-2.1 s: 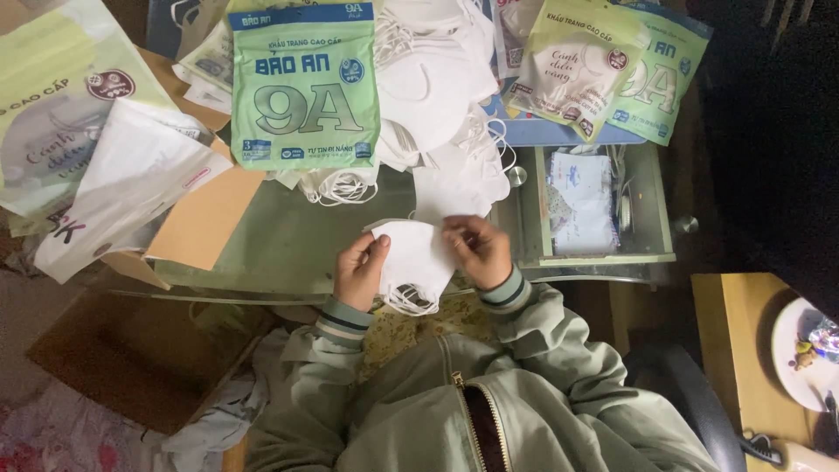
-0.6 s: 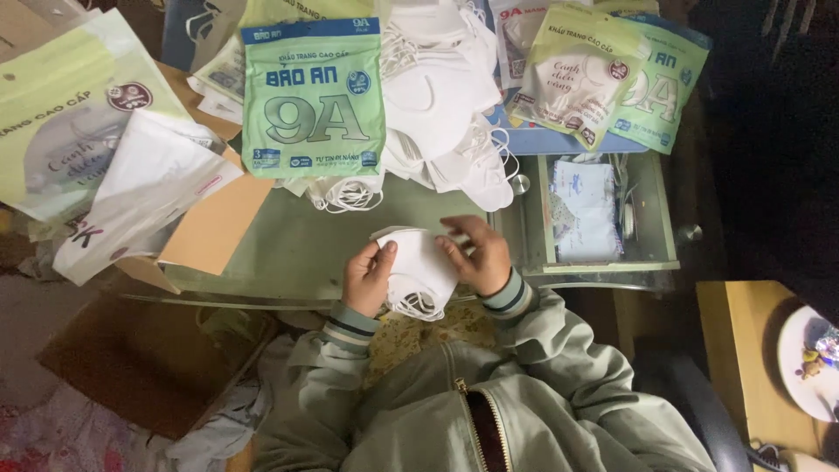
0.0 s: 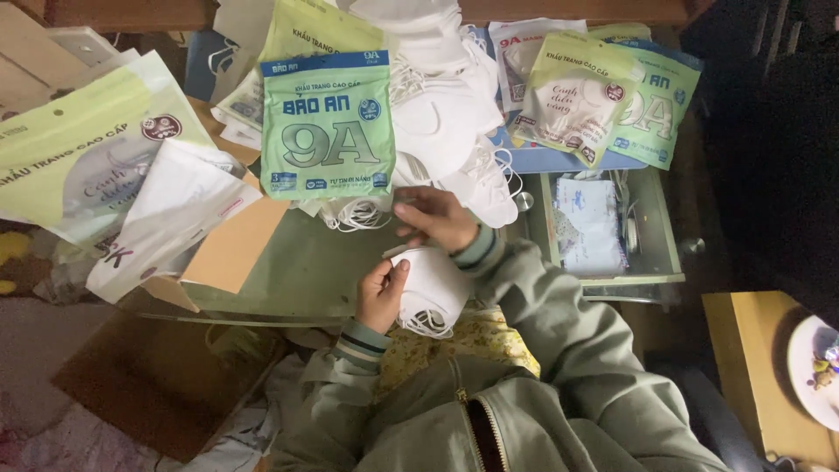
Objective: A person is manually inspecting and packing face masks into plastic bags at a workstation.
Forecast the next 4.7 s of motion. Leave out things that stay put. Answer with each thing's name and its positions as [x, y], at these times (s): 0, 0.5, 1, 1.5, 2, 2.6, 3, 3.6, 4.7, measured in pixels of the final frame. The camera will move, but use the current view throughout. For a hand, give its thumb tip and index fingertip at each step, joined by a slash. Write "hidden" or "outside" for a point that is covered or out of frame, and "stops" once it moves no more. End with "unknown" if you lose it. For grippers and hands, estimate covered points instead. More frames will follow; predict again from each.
thick bundle of white face masks: [422, 31] [422, 31] outside outside [484, 160] [500, 204] [437, 60] [431, 69] [431, 69]
single white folded face mask: hidden hidden hidden hidden hidden hidden hidden [381, 178] [468, 212]
left hand: [399, 266]/[405, 268] [397, 267]/[404, 278] [402, 262]/[386, 287] [403, 257]/[392, 283] [398, 262]/[403, 269] [392, 269]/[395, 266] [403, 271]/[385, 295] [407, 263]/[397, 292] [394, 260]/[398, 262]
right hand: [393, 206]/[396, 196] [362, 164]/[370, 177] [424, 58]/outside [461, 7]/outside [491, 154]/[488, 150] [511, 193]/[510, 188] [454, 74]/[500, 34] [351, 200]/[355, 195] [481, 221]/[496, 183]

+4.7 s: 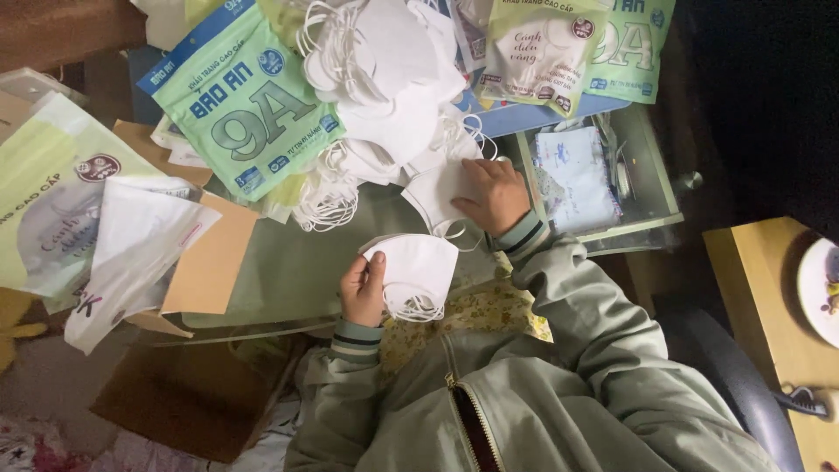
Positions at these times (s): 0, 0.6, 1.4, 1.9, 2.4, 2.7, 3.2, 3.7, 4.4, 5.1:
stack of white folded face masks: [416, 273] [414, 272] [410, 272] [406, 264] [407, 262] [407, 262] [408, 273] [405, 278] [354, 293] [375, 280]
single white folded face mask: [442, 195] [442, 200] [411, 264] [408, 260] hidden hidden hidden hidden hidden hidden
single white folded face mask: hidden hidden [440, 203] [440, 203] [437, 203] [445, 211] [410, 260] hidden hidden hidden
single white folded face mask: hidden hidden hidden hidden hidden hidden hidden hidden [389, 222] [387, 265]
left hand: [375, 257]/[382, 257] [372, 260]/[375, 254] [362, 249]/[371, 247] [376, 253]/[379, 255] [372, 245]/[373, 244] [373, 245]/[376, 246] [363, 260]/[371, 260] [375, 260]/[377, 268] [321, 284]/[318, 286] [324, 269]/[332, 268]
right hand: [457, 202]/[465, 160] [470, 188]/[472, 182] [433, 238]/[437, 236] [429, 231]/[433, 223] [448, 210]/[460, 172] [468, 188]/[468, 181] [429, 233]/[433, 228] [357, 207]/[346, 194] [405, 223]/[407, 207] [404, 250]/[392, 222]

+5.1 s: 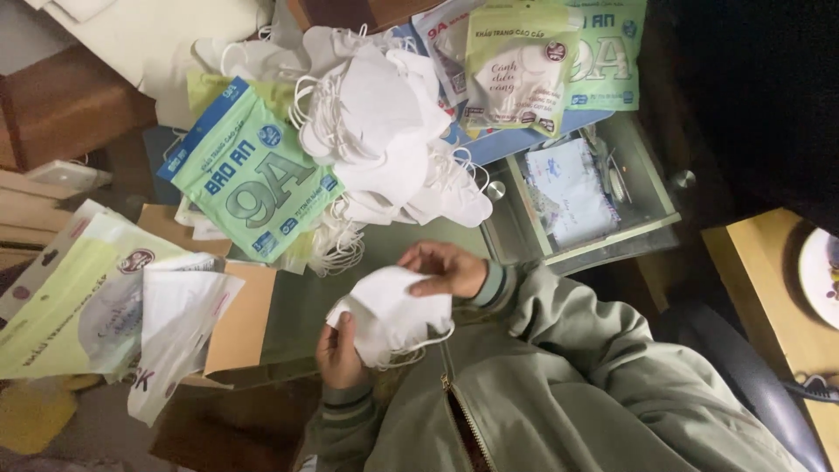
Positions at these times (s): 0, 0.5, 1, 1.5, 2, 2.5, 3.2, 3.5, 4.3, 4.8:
stack of white folded face masks: [391, 321] [387, 313] [402, 301] [409, 300] [416, 297] [409, 292] stops
left hand: [342, 317]/[350, 311] [352, 308]/[347, 297] [343, 303]/[369, 277] [354, 316]/[370, 288] [366, 310]/[380, 285] [346, 308]/[380, 298] [397, 289]/[382, 268] [390, 279]/[377, 258] [386, 280]/[389, 267] [387, 277]/[379, 251]
right hand: [414, 292]/[399, 266] [428, 299]/[405, 270] [428, 300]/[415, 271] [417, 296]/[413, 255] [422, 300]/[418, 257] [430, 293]/[422, 257] [435, 268]/[420, 244] [435, 277]/[421, 260] [430, 284]/[418, 264] [431, 274]/[423, 263]

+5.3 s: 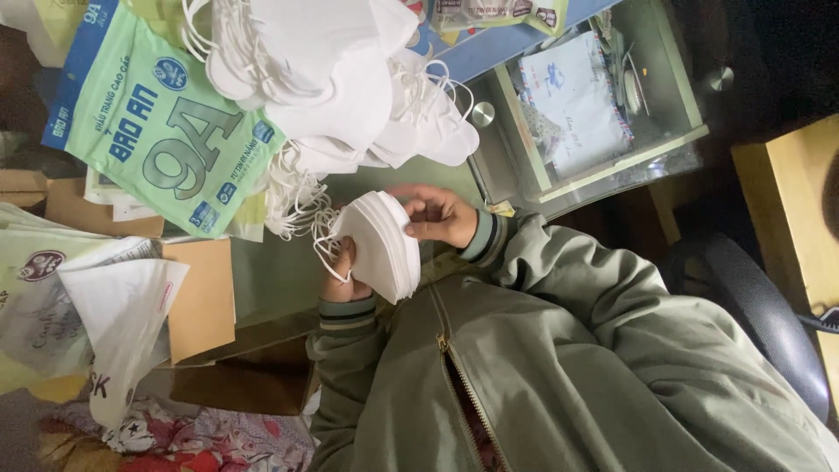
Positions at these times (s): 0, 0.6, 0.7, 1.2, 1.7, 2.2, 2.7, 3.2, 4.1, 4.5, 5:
right hand: [400, 228]/[388, 206] [403, 227]/[388, 201] [402, 223]/[387, 185] [397, 239]/[382, 212] [404, 226]/[387, 203] [403, 223]/[386, 192] [398, 239]/[382, 205] [400, 229]/[385, 184] [402, 221]/[390, 199] [400, 233]/[387, 204] [399, 231]/[387, 191]

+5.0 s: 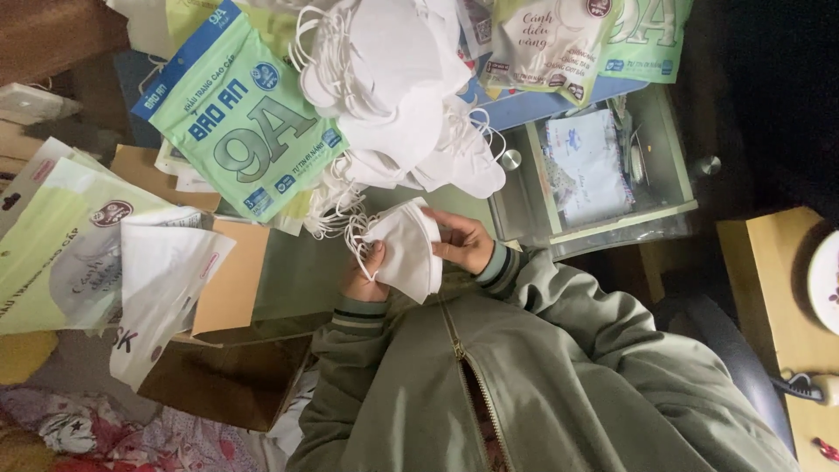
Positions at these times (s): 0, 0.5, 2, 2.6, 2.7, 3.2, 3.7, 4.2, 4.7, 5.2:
stack of white folded face masks: [404, 249] [406, 248] [411, 253] [423, 239] [422, 237] [424, 236] [444, 204] [444, 205] [450, 205] [451, 213]
green and blue Bao An 9A plastic bag: [240, 114] [240, 114] [240, 114] [240, 114] [240, 114] [256, 191] [356, 257] [358, 256] [359, 257] [355, 262]
left hand: [385, 238]/[384, 221] [387, 243]/[381, 224] [399, 261]/[366, 213] [343, 237]/[313, 206] [319, 217]/[288, 193] [292, 249]/[290, 262] [297, 264]/[287, 263] [366, 275]/[362, 272] [433, 246]/[375, 215] [398, 256]/[395, 253]
right hand: [428, 244]/[423, 207] [435, 239]/[425, 219] [423, 256]/[425, 226] [429, 239]/[429, 225] [429, 237]/[429, 224] [432, 235]/[427, 221] [463, 199]/[447, 189] [464, 202]/[446, 188] [470, 201]/[446, 182] [469, 201]/[444, 179]

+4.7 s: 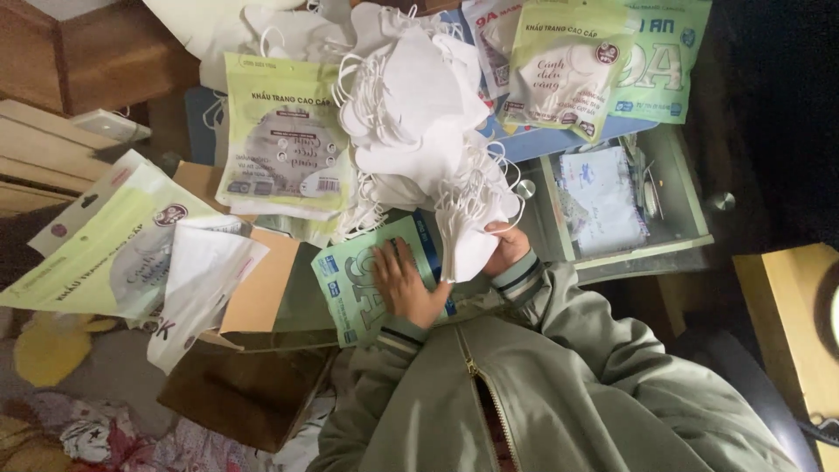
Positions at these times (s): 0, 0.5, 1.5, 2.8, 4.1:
stack of white folded face masks: [468, 233] [468, 239] [421, 279] hidden hidden
green and blue Bao An 9A plastic bag: [380, 278] [377, 283] [370, 297] [384, 297] [441, 275]
left hand: [450, 270]/[398, 238] [417, 278]/[414, 276] [392, 280]/[391, 283] [450, 294]/[451, 264] [405, 276]/[408, 263]
right hand: [486, 230]/[465, 212] [485, 228]/[462, 208] [418, 267]/[419, 256] [413, 285]/[407, 280] [471, 256]/[459, 239]

